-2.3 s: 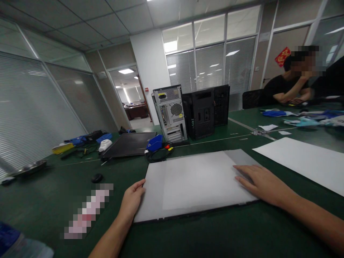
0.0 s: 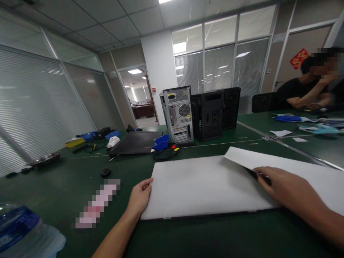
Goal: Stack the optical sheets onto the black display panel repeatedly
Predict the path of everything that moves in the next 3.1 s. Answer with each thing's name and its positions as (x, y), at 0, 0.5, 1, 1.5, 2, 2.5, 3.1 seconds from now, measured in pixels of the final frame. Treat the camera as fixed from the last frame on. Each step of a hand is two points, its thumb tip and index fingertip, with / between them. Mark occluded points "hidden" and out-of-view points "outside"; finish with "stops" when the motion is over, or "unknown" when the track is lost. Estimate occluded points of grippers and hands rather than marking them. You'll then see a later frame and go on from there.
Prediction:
opaque white reflector sheet: (296, 174) (261, 180) (243, 188) (217, 192) (207, 188) (204, 184) (202, 183)
right hand: (260, 178)/(256, 172) (252, 181)/(248, 176) (247, 191)/(240, 176) (249, 186)/(243, 178) (247, 193)/(238, 178) (246, 197)/(235, 180) (244, 213)/(230, 185)

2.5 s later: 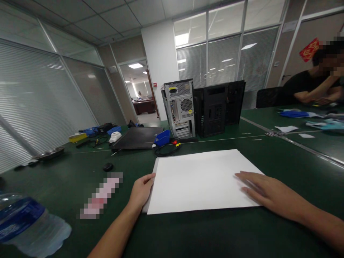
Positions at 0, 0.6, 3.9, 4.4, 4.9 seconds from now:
black display panel: hidden hidden (254, 194) (204, 181) (207, 177)
opaque white reflector sheet: (206, 179) (204, 179) outside outside (308, 171)
left hand: (155, 179)/(157, 175) (155, 178)/(155, 172) (158, 175)/(159, 169) (157, 182)/(150, 171) (158, 180)/(155, 169)
right hand: (248, 193)/(238, 175) (246, 208)/(232, 180) unknown

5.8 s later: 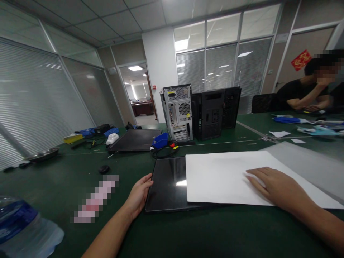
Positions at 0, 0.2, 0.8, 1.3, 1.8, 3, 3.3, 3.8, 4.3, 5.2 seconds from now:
opaque white reflector sheet: (245, 178) (244, 178) (221, 179) (205, 177) (201, 178) (202, 181) stops
frosted translucent optical sheet: (317, 165) (317, 165) (317, 165) (317, 165) (317, 165) (320, 173) (251, 177) (237, 180) (210, 182) (202, 182)
right hand: (252, 181)/(247, 173) (251, 183)/(247, 178) (248, 184)/(244, 177) (245, 188)/(239, 180) (247, 190)/(240, 185) (276, 170)/(274, 165) (243, 192)/(233, 183) (251, 179)/(249, 173) (247, 191)/(238, 181) (248, 208)/(232, 185)

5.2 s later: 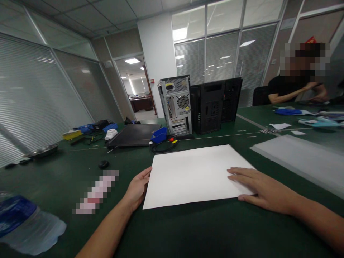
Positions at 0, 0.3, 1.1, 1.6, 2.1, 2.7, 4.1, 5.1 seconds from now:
frosted translucent optical sheet: (309, 158) (309, 158) (328, 161) (275, 168) (239, 171) (205, 173) (202, 174) (202, 174)
glossy clear optical sheet: hidden hidden hidden (330, 161) (330, 161) (330, 161) (282, 168) (226, 172)
right hand: (245, 199)/(230, 177) (244, 197)/(230, 175) (288, 166)/(297, 164) (252, 172)/(247, 160) (254, 169)/(255, 162) (249, 183)/(240, 174) (256, 169)/(251, 154) (251, 171)/(249, 163)

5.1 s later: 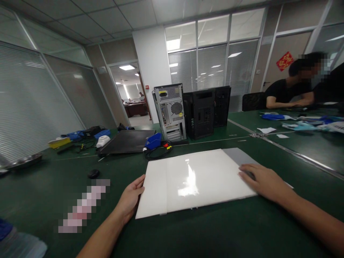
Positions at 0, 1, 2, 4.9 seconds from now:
glossy clear optical sheet: (218, 177) (194, 181) (193, 179) (306, 168)
left hand: (149, 190)/(148, 175) (148, 187)/(148, 174) (146, 185)/(143, 172) (143, 183)/(149, 176)
right hand: (241, 175)/(239, 167) (232, 191)/(223, 176) (228, 204)/(215, 198) (241, 244)/(223, 226)

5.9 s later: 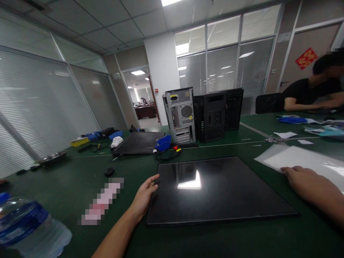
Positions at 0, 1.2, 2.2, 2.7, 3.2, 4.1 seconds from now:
frosted translucent optical sheet: hidden (302, 167) (302, 167) (302, 167) (302, 167) (314, 170)
glossy clear optical sheet: (312, 170) (235, 185) (210, 187) stops
right hand: (288, 175)/(284, 172) (240, 197)/(230, 185) (239, 217)/(222, 198) (260, 176)/(258, 163) (280, 176)/(292, 175) (281, 172)/(283, 173)

